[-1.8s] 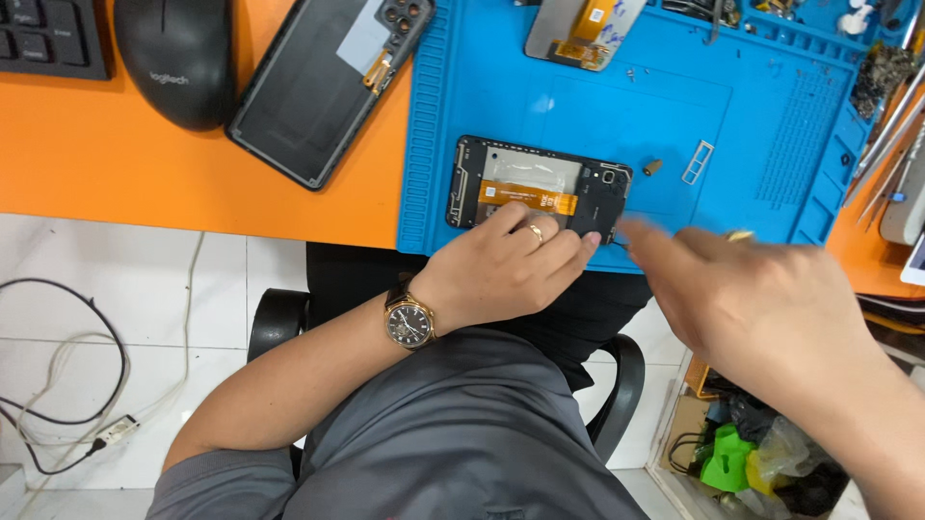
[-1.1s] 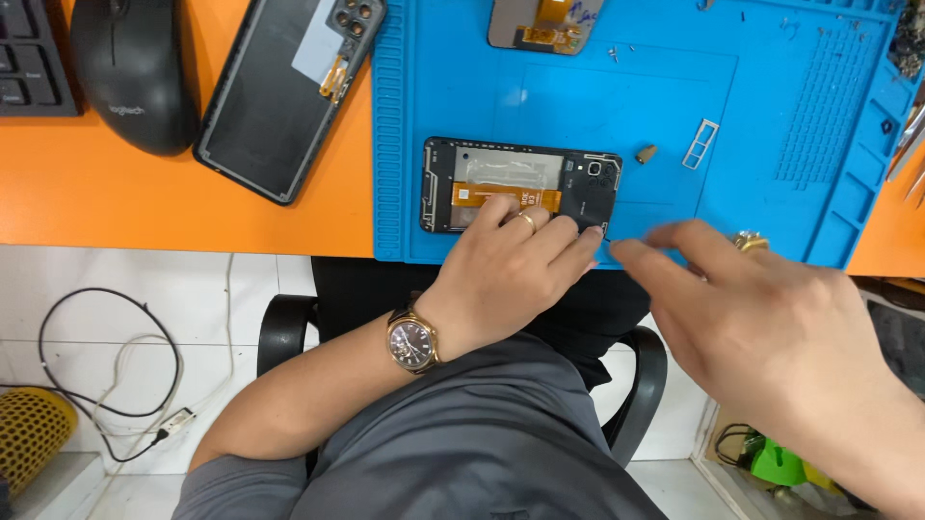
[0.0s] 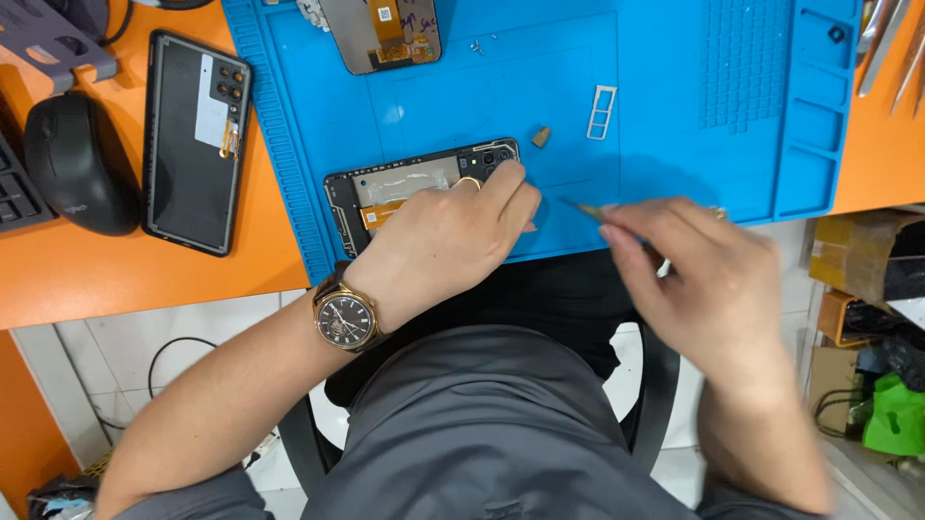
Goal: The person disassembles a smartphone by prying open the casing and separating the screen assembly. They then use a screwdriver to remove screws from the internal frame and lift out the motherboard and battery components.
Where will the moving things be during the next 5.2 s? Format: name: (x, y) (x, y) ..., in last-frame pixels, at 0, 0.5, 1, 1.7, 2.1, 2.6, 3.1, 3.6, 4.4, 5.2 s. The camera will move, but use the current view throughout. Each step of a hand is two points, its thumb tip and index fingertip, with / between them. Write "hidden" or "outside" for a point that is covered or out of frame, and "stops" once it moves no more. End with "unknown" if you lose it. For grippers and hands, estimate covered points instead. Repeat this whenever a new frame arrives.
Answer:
opened black smartphone with orange flex cable: (419, 192) (419, 192) (419, 192) (419, 192) (419, 192) (419, 192) (419, 192) (449, 204) (456, 225) (441, 227)
yellow precision screwdriver: (610, 220) (626, 227) (632, 226) (616, 320) (541, 316) (503, 308) (632, 260) (623, 104) (562, 236) (546, 273)
small olive-brown screwdriver tip sleeve: (541, 137) (541, 137) (548, 193) (563, 305) (499, 310) (476, 307) (567, 229) hidden hidden hidden
silver SIM tray: (601, 113) (601, 113) (601, 113) (601, 113) (601, 113) (601, 113) (601, 113) (599, 111) (514, 215) (519, 230)
left hand: (529, 211)/(510, 209) (498, 37)/(485, 51) (539, 133)/(536, 111) (542, 313)/(546, 299) (460, 329)/(473, 325) (422, 324)/(448, 318) (460, 268)/(417, 160) (435, 236)/(405, 207) (427, 224)/(418, 227) (471, 215)/(473, 236)
right hand: (607, 224)/(606, 217) (607, 224)/(607, 221) (618, 220)/(615, 220) (572, 311)/(599, 291) (539, 322)/(528, 295) (500, 311)/(498, 301) (593, 249)/(605, 235) (574, 136)/(596, 87) (530, 218)/(528, 214) (530, 234)/(527, 228)

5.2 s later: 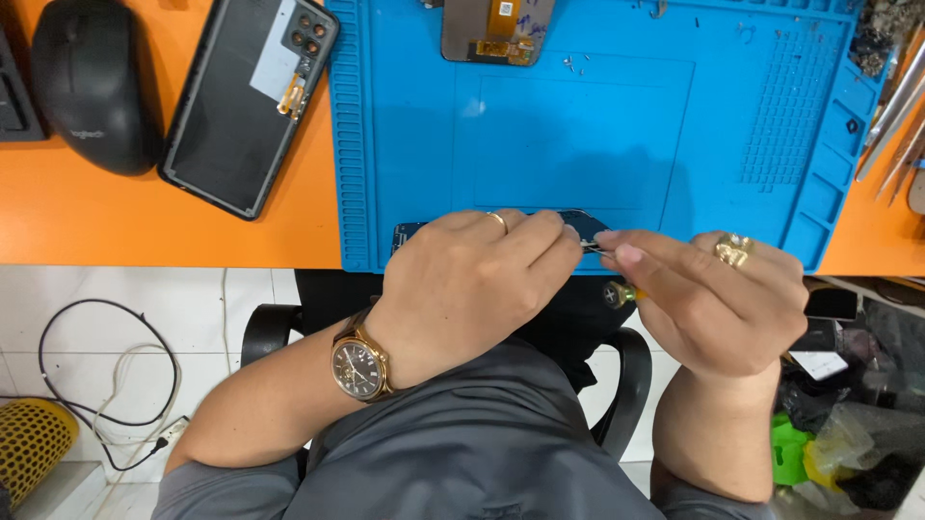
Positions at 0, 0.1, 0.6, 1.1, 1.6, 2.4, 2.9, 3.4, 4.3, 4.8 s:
opened black smartphone with orange flex cable: (506, 231) (504, 230) (507, 230) (504, 232) (495, 233) (512, 231) (503, 227) (504, 230) (611, 224) (532, 201)
yellow precision screwdriver: (627, 293) (625, 299) (691, 304) (632, 305) (624, 322) (660, 275) (643, 231) (640, 221) (716, 274) (752, 281)
silver SIM tray: (594, 247) (594, 246) (633, 260) (614, 251) hidden hidden hidden hidden (710, 168) (710, 168)
left hand: (548, 224)/(549, 246) (550, 225)/(548, 248) (554, 227)/(549, 246) (546, 229)/(548, 252) (547, 231)/(540, 266) (539, 231)/(548, 242) (529, 224)/(538, 235) (532, 224)/(538, 250) (545, 228)/(527, 214) (436, 166)/(481, 129)
right hand: (612, 254)/(617, 248) (609, 255)/(615, 253) (712, 254)/(656, 247) (656, 242)/(636, 262) (623, 295)/(603, 243) (617, 268)/(615, 252) (621, 244)/(618, 216) (629, 253)/(645, 221) (652, 251)/(663, 264) (758, 273)/(688, 250)

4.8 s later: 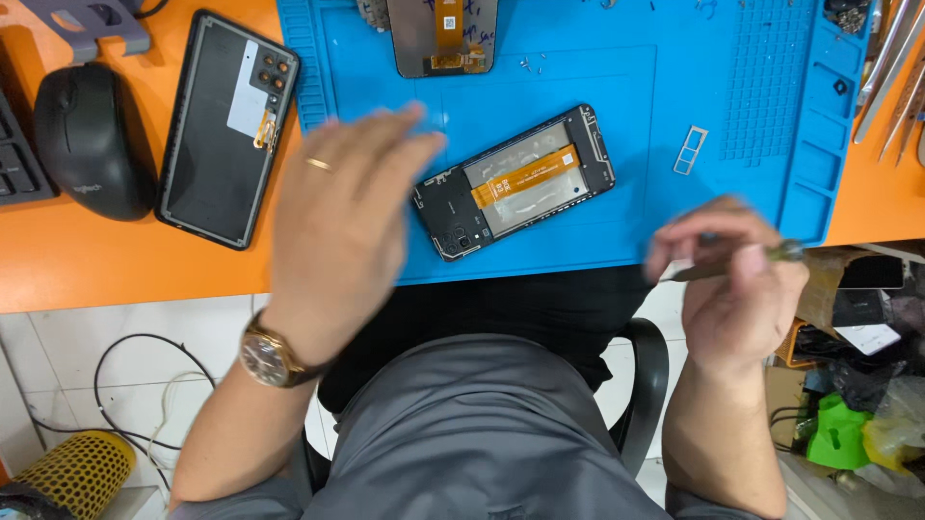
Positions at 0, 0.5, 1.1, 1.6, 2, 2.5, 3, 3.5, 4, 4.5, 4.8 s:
yellow precision screwdriver: (737, 261) (697, 229) (662, 204) (585, 188) (582, 186) (617, 190) (631, 179) (633, 183) (627, 183) (613, 174) (617, 176)
small olive-brown screwdriver tip sleeve: (685, 274) (636, 210) (613, 183) hidden hidden hidden (629, 179) stops
left hand: (404, 181)/(441, 140) (506, 251)/(550, 195) (575, 232)/(596, 206) (574, 277)/(598, 210) (569, 292)/(596, 208) (583, 177)/(586, 177) (592, 154)/(588, 168) (590, 155)/(591, 162) (592, 136)/(589, 148) (567, 33)/(563, 31) (558, 74)/(542, 108)
right hand: (739, 252)/(671, 235) (684, 230)/(679, 210) (625, 193)/(627, 185) (639, 197)/(623, 191) (613, 215)/(596, 170) (639, 203)/(633, 197) (647, 187)/(653, 195) (645, 192)/(656, 193) (640, 194)/(672, 220) (668, 198)/(643, 192) (643, 203)/(625, 177)

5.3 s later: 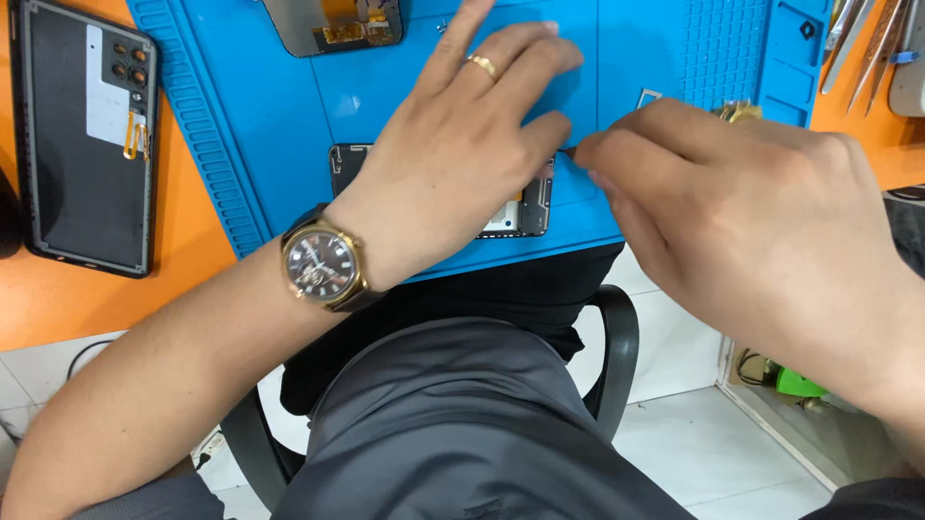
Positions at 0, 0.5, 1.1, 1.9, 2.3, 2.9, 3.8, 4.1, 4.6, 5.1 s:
yellow precision screwdriver: (572, 153) (594, 177) (588, 185) (581, 179) (605, 208) (562, 184) (578, 207) (577, 207) (603, 234) (559, 204)
small olive-brown screwdriver tip sleeve: (571, 153) (591, 177) (585, 185) (580, 179) (580, 183) (579, 193) (576, 207) (576, 207) (576, 214) (565, 209)
left hand: (545, 139)/(529, 138) (591, 117)/(567, 110) (592, 142)/(602, 92) (527, 20)/(537, 11) outside (549, 147)/(538, 159) (559, 111)/(542, 140) outside/(422, 4) (399, 2)/outside (515, 157)/(513, 153)
right hand: (608, 154)/(616, 161) (618, 183)/(615, 186) (589, 202)/(644, 235) (591, 192)/(656, 229) (659, 188)/(633, 218) (600, 207)/(583, 175) (594, 224)/(612, 228) (585, 228)/(616, 237) (628, 248)/(571, 217) (597, 251)/(573, 200)

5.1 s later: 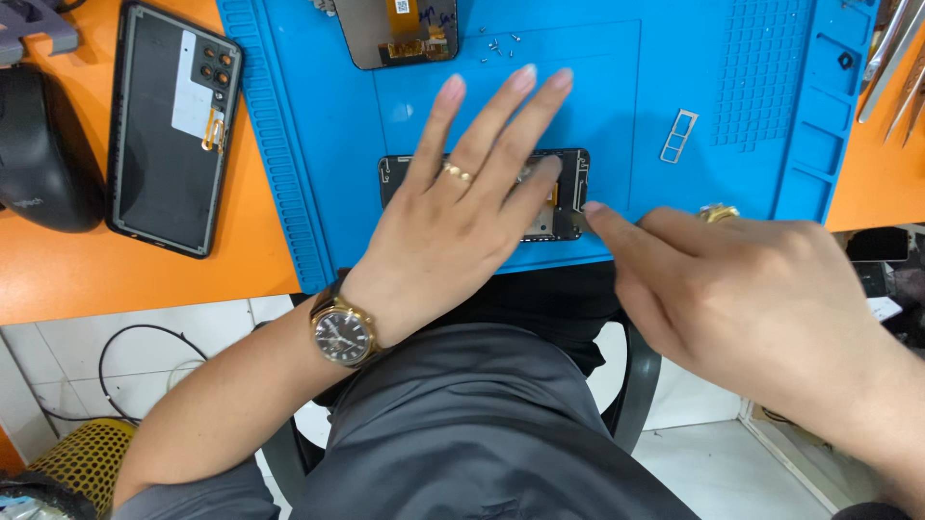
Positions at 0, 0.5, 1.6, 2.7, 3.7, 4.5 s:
yellow precision screwdriver: (585, 214) (582, 215) (572, 214) (612, 214) (660, 248) (607, 241)
small olive-brown screwdriver tip sleeve: (591, 219) (581, 215) (571, 214) (610, 214) hidden (605, 241)
left hand: (546, 167)/(544, 164) (504, 224)/(523, 215) (513, 225)/(518, 222) (447, 27)/(456, 64) unknown
right hand: (621, 261)/(599, 211) (614, 257)/(600, 212) (606, 251)/(587, 219) (633, 230)/(641, 227) (628, 275)/(606, 217) (621, 258)/(634, 252)

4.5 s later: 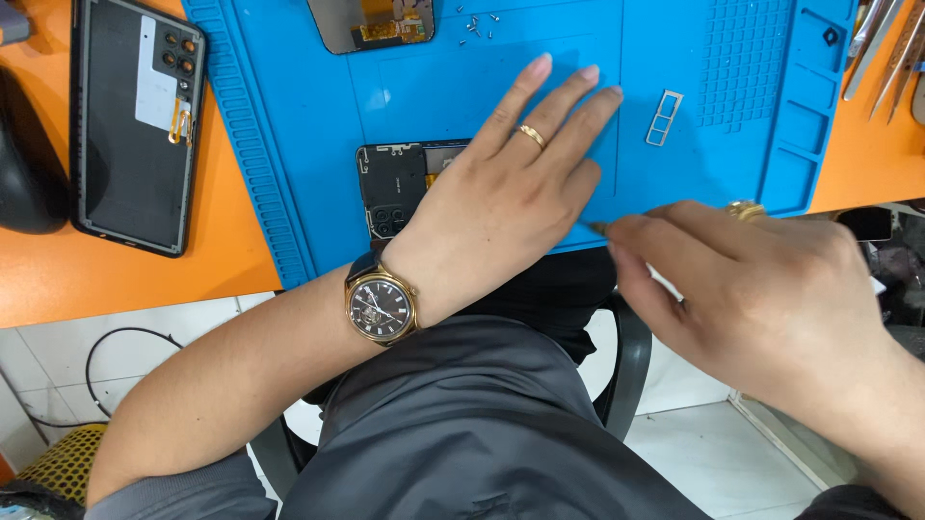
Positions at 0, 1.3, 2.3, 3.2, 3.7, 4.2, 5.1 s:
yellow precision screwdriver: (600, 228) (626, 250) (586, 245) (570, 241) (561, 248) (568, 237) (556, 234)
small olive-brown screwdriver tip sleeve: (598, 228) hidden (585, 245) (568, 241) (558, 246) (566, 235) (556, 234)
left hand: (587, 163)/(565, 179) outside (576, 184)/(545, 229) (560, 186)/(543, 204) (523, 86)/(547, 69) (441, 43)/(456, 13) (489, 267)/(461, 237)
right hand: (615, 245)/(627, 239) (639, 269)/(561, 214) (613, 270)/(616, 261) (584, 262)/(600, 262) (563, 255)/(591, 292) (596, 236)/(623, 274) (577, 236)/(615, 282)

